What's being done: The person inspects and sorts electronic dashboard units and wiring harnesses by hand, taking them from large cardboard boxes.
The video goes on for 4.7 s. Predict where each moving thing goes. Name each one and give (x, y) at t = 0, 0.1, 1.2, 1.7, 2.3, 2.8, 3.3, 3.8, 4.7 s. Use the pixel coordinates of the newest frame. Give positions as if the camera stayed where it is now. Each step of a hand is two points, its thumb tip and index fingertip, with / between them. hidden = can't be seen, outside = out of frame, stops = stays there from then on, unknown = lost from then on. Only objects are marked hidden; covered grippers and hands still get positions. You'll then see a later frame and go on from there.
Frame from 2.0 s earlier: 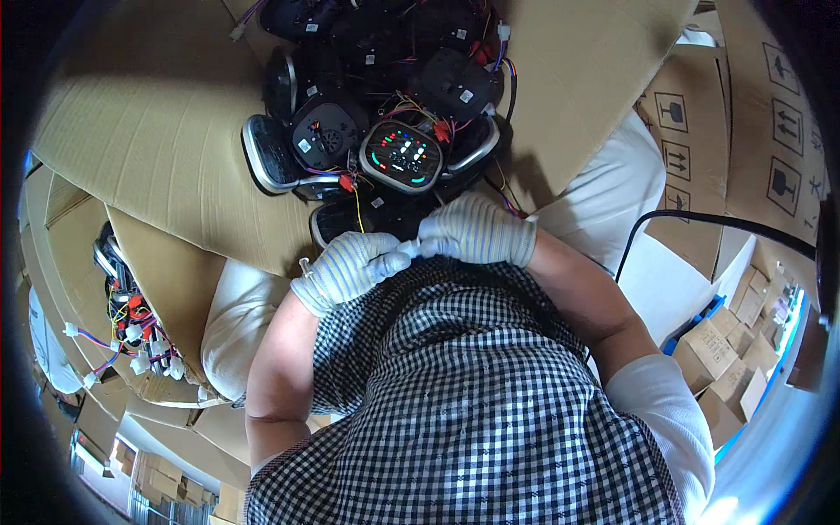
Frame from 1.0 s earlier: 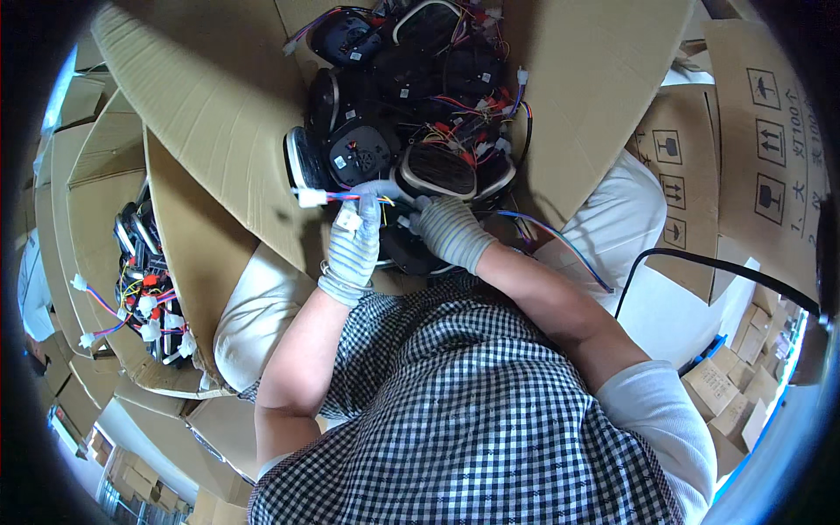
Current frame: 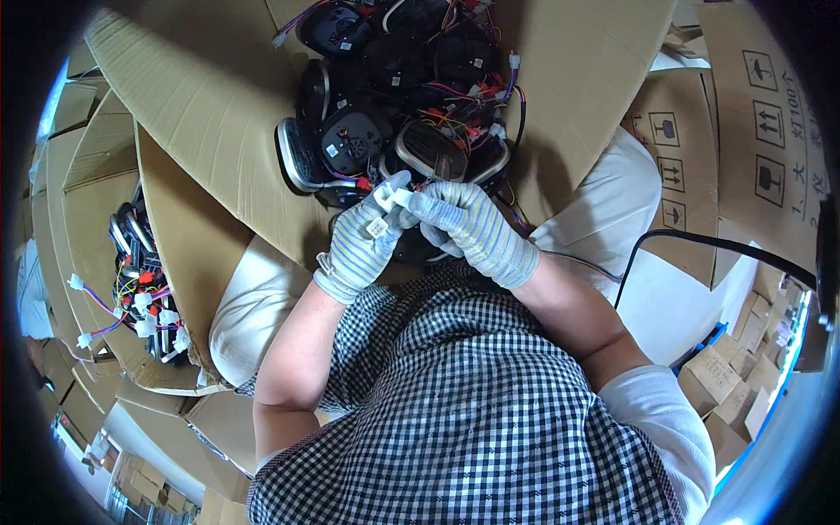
test cable with white plug: (404, 198) (409, 197) (424, 231) (423, 236) (431, 124) (427, 41) (528, 190) (535, 195) (547, 207)
black and silver dashboard unit: (432, 150) (433, 150) (433, 148) (437, 143) (417, 132) (419, 127) (428, 165) (441, 168) (444, 155)
black and silver dashboard unit: (395, 64) (395, 64) (395, 64) (395, 64) (395, 64) (395, 64) (442, 140) (472, 145) (471, 140)
left hand: (399, 208)/(402, 174) (401, 206)/(403, 174) (409, 247)/(405, 230) (405, 254)/(404, 233) (402, 240)/(404, 229) (385, 213)/(394, 201) (379, 197)/(374, 172) (411, 207)/(406, 175) (416, 220)/(416, 213)
right hand: (419, 196)/(413, 225) (422, 197)/(417, 226) (423, 221)/(420, 247) (416, 231)/(415, 250) (436, 123)/(424, 141) (428, 44)/(426, 58) (406, 262)/(419, 257) (409, 261)/(412, 250) (452, 203)/(441, 230)

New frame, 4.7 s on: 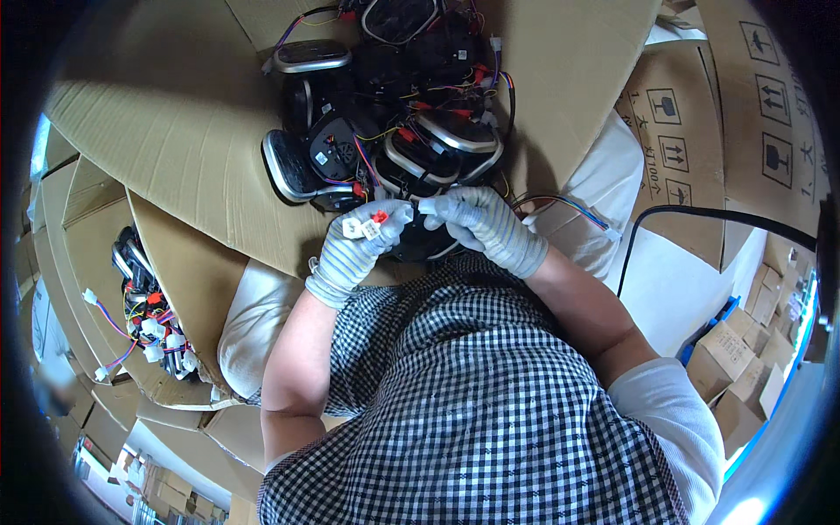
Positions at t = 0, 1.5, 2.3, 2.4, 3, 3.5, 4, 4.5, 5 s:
test cable with white plug: (538, 198) (548, 204) (540, 193) (533, 178) (539, 234) (533, 164) (537, 184) stops
black and silver dashboard unit: (311, 58) (311, 58) (316, 72) (320, 78) (358, 80) (364, 97) (378, 96) (382, 93) (388, 89)
left hand: (405, 222)/(406, 214) (404, 258)/(407, 242) (387, 213)/(394, 199) (377, 209)/(380, 192) (391, 208)/(393, 177) (383, 221)/(384, 213) (377, 228)/(384, 219) (375, 242)/(386, 224) (382, 245)/(390, 226)
right hand: (437, 203)/(431, 230) (414, 242)/(417, 259) (374, 148)/(372, 160) (379, 150)/(375, 162) (392, 169)/(379, 180) (407, 215)/(417, 208) (404, 216)/(407, 221) (400, 228)/(412, 231) (400, 225)/(413, 233)

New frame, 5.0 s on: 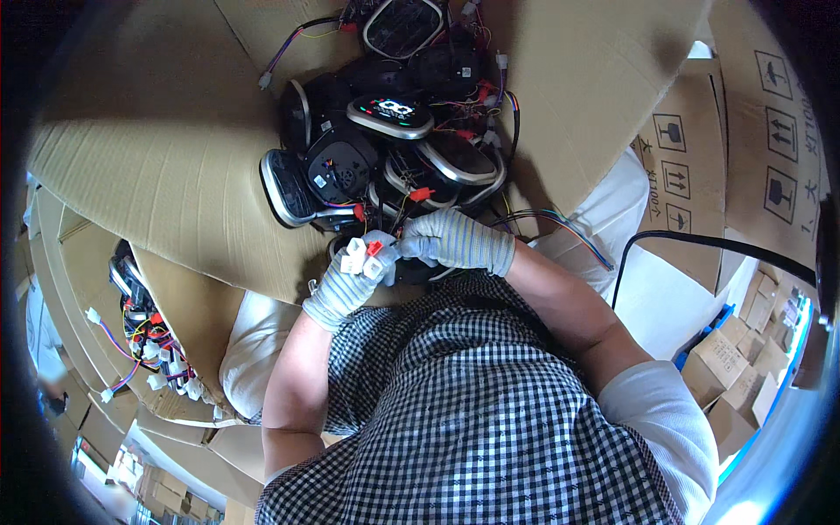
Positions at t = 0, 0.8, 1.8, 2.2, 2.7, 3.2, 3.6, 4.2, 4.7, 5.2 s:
test cable with white plug: (538, 214) (481, 149) (517, 185) (534, 224) (539, 257) (550, 239) (551, 237) (459, 109) (525, 164) (521, 175)
black and silver dashboard unit: (459, 159) (446, 202) hidden hidden hidden hidden hidden hidden hidden hidden
black and silver dashboard unit: (390, 115) (370, 181) (316, 180) (316, 186) (321, 183) (322, 178) (322, 176) (318, 170) (314, 158) (316, 186)
black and silver dashboard unit: (451, 71) (451, 71) (391, 141) (392, 144) (394, 142) (389, 146) (389, 149) (390, 156) (368, 142) hidden
black and silver dashboard unit: hidden hidden (397, 88) (397, 88) (397, 88) (397, 88) (397, 88) (397, 88) (389, 92) (394, 115)
left hand: (382, 267)/(390, 249) (380, 310)/(408, 321) (359, 249)/(357, 204) (378, 247)/(386, 228) (379, 252)/(375, 232) (397, 286)/(405, 273) (397, 290)/(402, 277) (378, 281)/(396, 263) (341, 255)/(368, 234) (418, 291)/(429, 273)
right hand: (400, 251)/(413, 258) (468, 81)/(461, 92) (390, 253)/(395, 238) (433, 249)/(428, 258) (430, 229)/(411, 251) (416, 266)/(418, 293) (413, 266)/(417, 293) (450, 66)/(437, 89) (394, 108)/(391, 103) (378, 236)/(376, 234)

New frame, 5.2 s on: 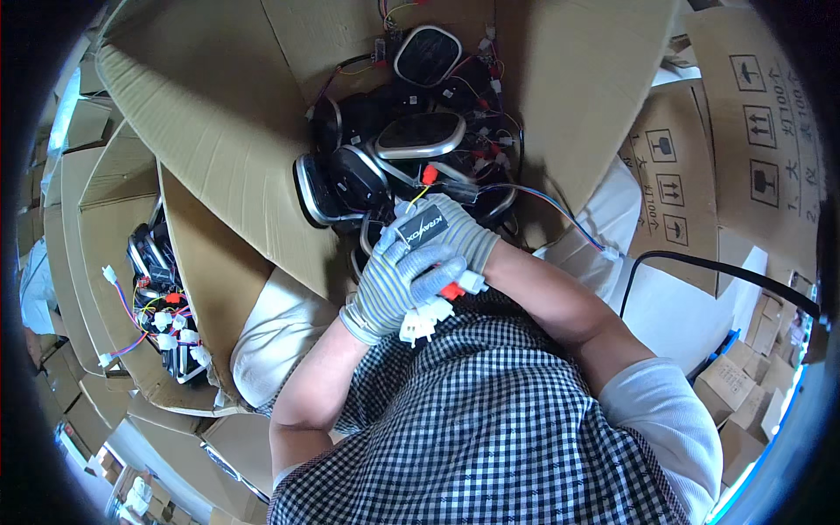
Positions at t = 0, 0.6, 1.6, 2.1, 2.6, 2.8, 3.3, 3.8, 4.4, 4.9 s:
test cable with white plug: (532, 192) (558, 213) (541, 203) (445, 80) (398, 95) (417, 96) (439, 75) (437, 88) (533, 218) (541, 233)
black and silver dashboard unit: (420, 135) (415, 139) (419, 148) (411, 141) (426, 147) (439, 150) (433, 142) (432, 137) (428, 133) (433, 138)
black and silver dashboard unit: hidden hidden hidden hidden hidden hidden hidden hidden (503, 154) (498, 187)
left hand: (439, 288)/(451, 267) (407, 252)/(420, 238) (428, 302)/(432, 285) (402, 270)/(432, 256) (380, 259)/(424, 251) (380, 257)/(421, 249) (372, 249)/(407, 238) (368, 244)/(417, 238) (371, 238)/(403, 214) (406, 245)/(429, 228)
right hand: (400, 243)/(398, 243) (459, 241)/(465, 241) (464, 290)/(461, 287) (447, 85)/(443, 99) (397, 89)/(398, 106) (419, 92)/(416, 105) (436, 72)/(433, 80) (435, 97)/(432, 97) (413, 264)/(404, 248) (425, 284)/(414, 264)

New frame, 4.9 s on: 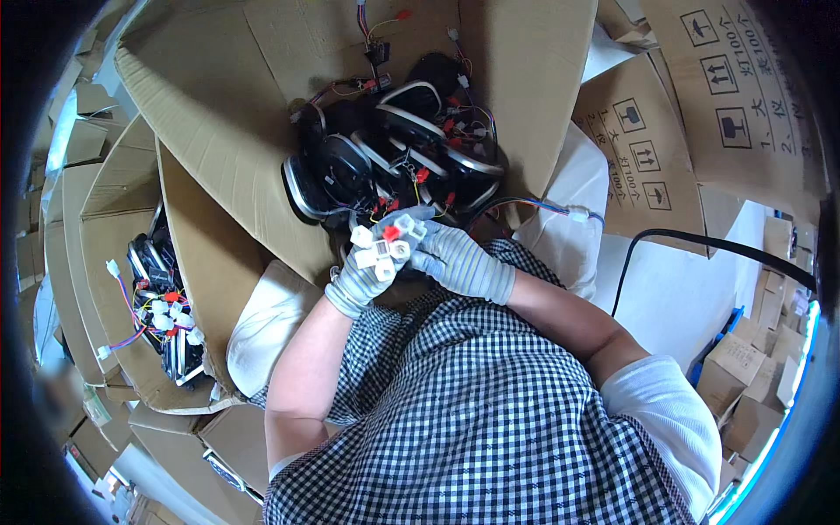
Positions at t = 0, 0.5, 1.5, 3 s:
test cable with white plug: (518, 201) (526, 206) (529, 193) (513, 221)
left hand: (392, 227)/(413, 211) (394, 230)/(403, 217) (418, 240)/(428, 231) (408, 270)/(405, 257)
right hand: (410, 257)/(399, 242) (444, 223)/(425, 235) (460, 219)/(446, 233) (417, 248)/(428, 263)

